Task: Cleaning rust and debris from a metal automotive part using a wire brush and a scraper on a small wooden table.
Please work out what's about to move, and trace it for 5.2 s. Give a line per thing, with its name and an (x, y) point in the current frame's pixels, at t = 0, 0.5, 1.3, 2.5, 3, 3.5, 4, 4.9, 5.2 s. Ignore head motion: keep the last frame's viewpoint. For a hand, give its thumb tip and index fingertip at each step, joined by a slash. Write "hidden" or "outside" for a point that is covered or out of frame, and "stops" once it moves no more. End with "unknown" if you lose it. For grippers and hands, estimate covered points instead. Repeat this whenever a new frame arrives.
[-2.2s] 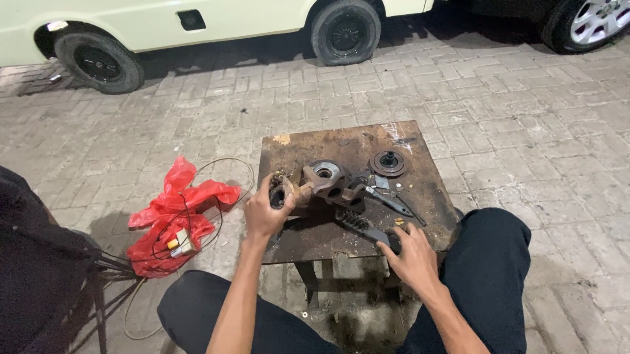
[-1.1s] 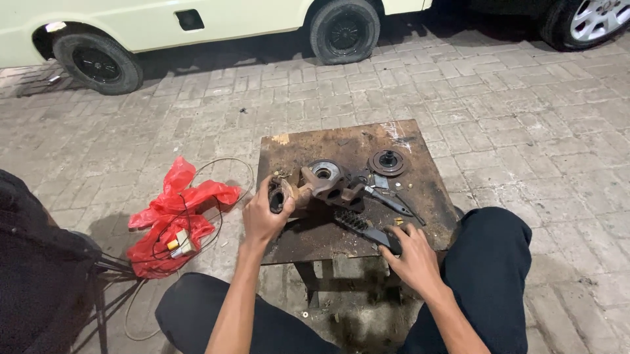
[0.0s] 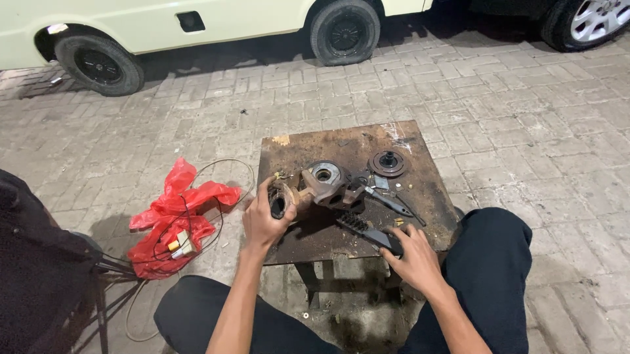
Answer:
black wire brush: (368, 231) (368, 231) (365, 230) (366, 230) (365, 231) (358, 256) (339, 244) (299, 212) (295, 203)
left hand: (293, 207)/(274, 180) (285, 207)/(270, 177) (295, 196)/(285, 174) (280, 198)/(277, 178) (279, 196)/(273, 176) (275, 181)/(273, 176) (281, 186)/(264, 168) (286, 199)/(276, 176) (286, 200)/(276, 177)
right hand: (382, 249)/(388, 229) (382, 250)/(389, 228) (381, 249)/(387, 228) (383, 248)/(390, 230) (383, 249)/(391, 229) (392, 250)/(382, 247) (349, 272)/(351, 242) (294, 253)/(299, 215) (291, 237)/(293, 203)

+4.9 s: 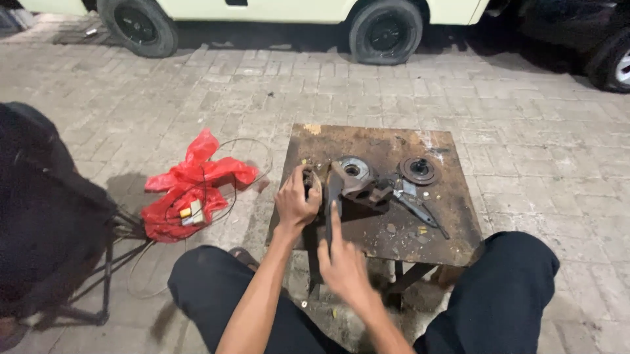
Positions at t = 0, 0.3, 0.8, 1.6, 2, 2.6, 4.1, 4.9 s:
black wire brush: (333, 206) (331, 197) (331, 194) (330, 188) (332, 205) (330, 191) (328, 190) (335, 229)
right hand: (323, 246)/(332, 209) (322, 230)/(328, 196) (321, 232)/(327, 206) (324, 229)/(328, 193) (320, 255)/(328, 214) (322, 227)/(330, 193) (318, 231)/(325, 196) (328, 277)/(339, 235)

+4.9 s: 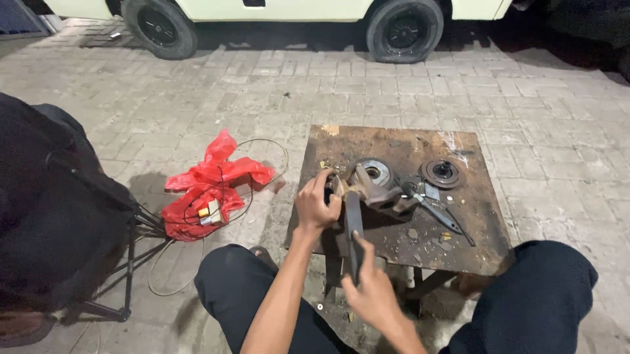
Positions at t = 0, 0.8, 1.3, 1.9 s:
right hand: (347, 280)/(358, 237) (375, 262)/(374, 250) (362, 252)/(340, 260) (355, 246)/(335, 255)

